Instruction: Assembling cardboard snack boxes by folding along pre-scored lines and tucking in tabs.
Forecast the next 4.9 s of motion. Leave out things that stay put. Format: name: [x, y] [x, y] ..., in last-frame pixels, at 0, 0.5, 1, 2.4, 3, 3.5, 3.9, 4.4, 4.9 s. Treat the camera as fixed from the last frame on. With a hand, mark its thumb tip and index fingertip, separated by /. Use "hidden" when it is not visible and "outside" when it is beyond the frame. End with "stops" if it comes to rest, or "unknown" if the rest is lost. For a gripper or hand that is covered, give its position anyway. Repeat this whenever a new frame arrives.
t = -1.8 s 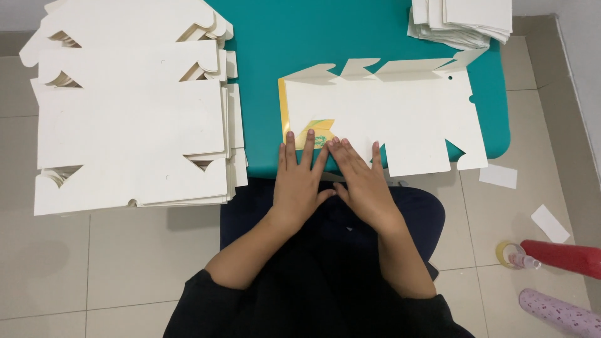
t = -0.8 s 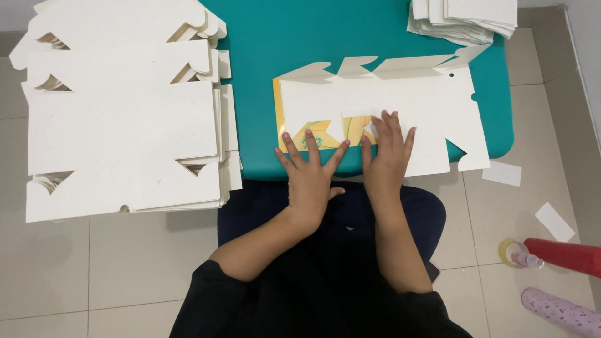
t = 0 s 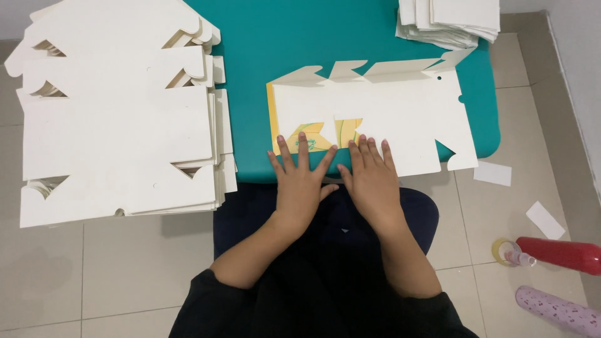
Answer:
yellow and white cardboard snack box: [374, 110] [353, 108] [352, 106] [350, 101] [346, 100] [346, 101] [352, 101] [348, 99] [333, 59]
left hand: [336, 188]/[335, 144] [366, 189]/[361, 138] [364, 173]/[350, 126] [369, 191]/[384, 138] [392, 171]/[403, 133] [397, 183]/[409, 134] [399, 171]/[416, 128] [372, 136]/[376, 130] [357, 99]/[356, 87]
right hand: [337, 165]/[352, 143] [321, 179]/[326, 142] [387, 135]/[419, 114] [391, 153]/[393, 137] [435, 177]/[445, 152] [426, 141]/[445, 126] [442, 139]/[454, 131] [414, 139]/[412, 127] [398, 95]/[396, 88]

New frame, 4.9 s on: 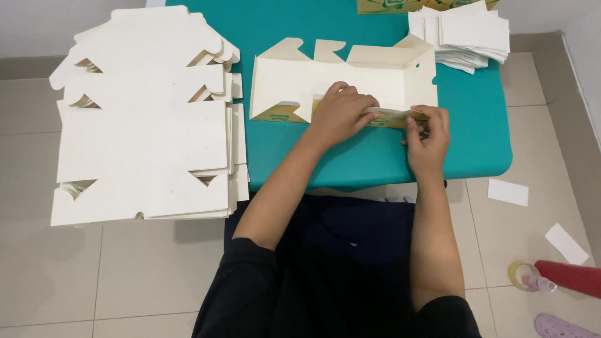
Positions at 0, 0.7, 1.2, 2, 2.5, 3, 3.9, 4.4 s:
yellow and white cardboard snack box: [352, 81] [352, 82] [349, 82] [356, 84] [364, 81] [370, 81] [377, 122] [369, 94]
left hand: [374, 118]/[373, 107] [381, 120]/[380, 112] [386, 117]/[385, 111] [343, 118]/[344, 113] [368, 108]/[371, 102] [389, 112]/[386, 109] [334, 126]/[341, 125] [382, 152]/[373, 108]
right hand: [415, 116]/[412, 109] [420, 114]/[405, 101] [406, 114]/[401, 94] [395, 116]/[397, 96] [394, 117]/[395, 98] [392, 118]/[394, 100] [416, 118]/[404, 112] [399, 131]/[399, 129]

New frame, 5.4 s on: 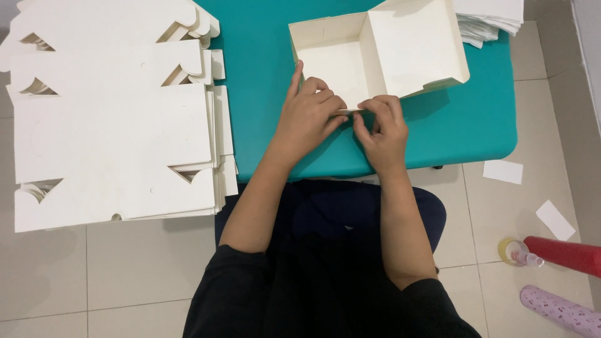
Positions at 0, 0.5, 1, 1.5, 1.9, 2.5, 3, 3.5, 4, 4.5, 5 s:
yellow and white cardboard snack box: [362, 58] [362, 60] [369, 59] [370, 58] [369, 58] [367, 58] [368, 59] [339, 75] [335, 79] [338, 80] [346, 92]
left hand: [344, 116]/[340, 108] [340, 113]/[347, 92] [343, 115]/[344, 99] [345, 115]/[344, 103] [340, 106]/[336, 102] [340, 103]/[335, 102] [346, 111]/[339, 107] [256, 76]/[264, 62] [288, 84]/[280, 50] [285, 88]/[287, 51] [325, 98]/[294, 43]
right hand: [356, 117]/[361, 107] [370, 101]/[376, 93] [373, 100]/[380, 94] [359, 105]/[351, 92] [355, 111]/[354, 101] [355, 114]/[354, 103] [357, 113]/[354, 102] [334, 139]/[364, 117] [404, 86]/[403, 58] [423, 8]/outside [399, 84]/[405, 39]

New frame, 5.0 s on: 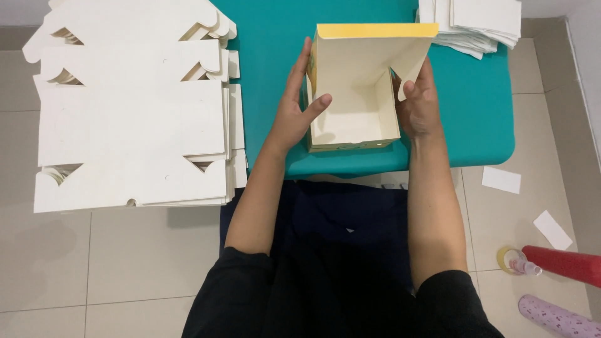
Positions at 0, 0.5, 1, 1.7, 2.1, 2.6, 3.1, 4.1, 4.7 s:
left hand: [335, 97]/[309, 45] [334, 100]/[314, 52] [320, 103]/[311, 55] [316, 106]/[310, 52] [316, 104]/[309, 53] [316, 103]/[316, 50] [338, 133]/[320, 67] [312, 113]/[305, 105] [312, 112]/[306, 106]
right hand: [404, 86]/[410, 45] [402, 101]/[410, 66] [401, 104]/[408, 65] [401, 111]/[404, 58] [399, 107]/[404, 63] [386, 109]/[402, 60] [435, 88]/[386, 88] [393, 114]/[397, 123] [391, 119]/[395, 122]

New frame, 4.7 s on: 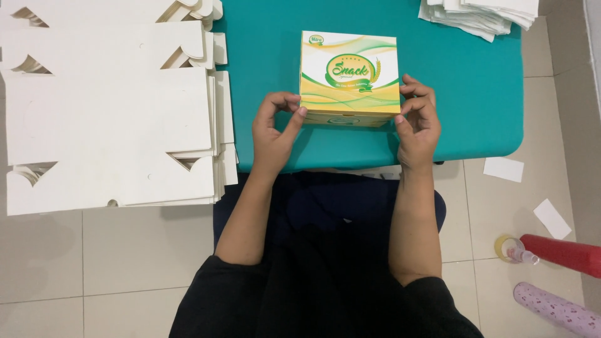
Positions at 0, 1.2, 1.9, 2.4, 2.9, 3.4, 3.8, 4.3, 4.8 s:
yellow and white cardboard snack box: [349, 77] [374, 56] outside outside hidden hidden hidden hidden hidden
flat die-cut snack box blank: [106, 94] [106, 94] [106, 94] [106, 94] [97, 79] [113, 87] [110, 78] [98, 48] [334, 92]
left hand: [307, 107]/[300, 100] [348, 126]/[322, 95] outside outside [119, 135]/[97, 86] [106, 201]/[85, 124] [85, 187]/[79, 140] [30, 158]/[31, 105] [303, 171]/[308, 166]
right hand: [395, 115]/[399, 118] [397, 117]/[417, 90] outside outside [200, 164]/[172, 126] [185, 189]/[170, 145] [184, 181]/[177, 142] [162, 120]/[125, 109] [395, 172]/[389, 165]

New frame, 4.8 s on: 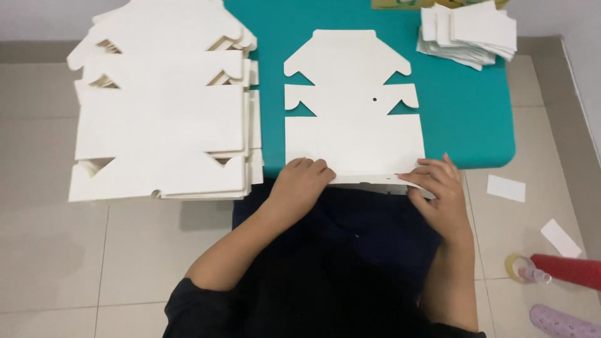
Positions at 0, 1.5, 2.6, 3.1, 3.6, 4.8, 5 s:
flat die-cut snack box blank: [351, 115] [378, 92] [377, 114] stops
left hand: [324, 181]/[328, 177] [341, 185]/[335, 136] [367, 236]/[374, 214] [365, 197]/[365, 148] [361, 193]/[361, 145] [332, 190]/[324, 142] [339, 161]/[320, 138]
right hand: [406, 184]/[400, 177] [355, 163]/[371, 134] [408, 175]/[391, 165] [388, 117]/[378, 103] [380, 164]/[386, 147] [374, 165]/[372, 147] [404, 165]/[426, 147]

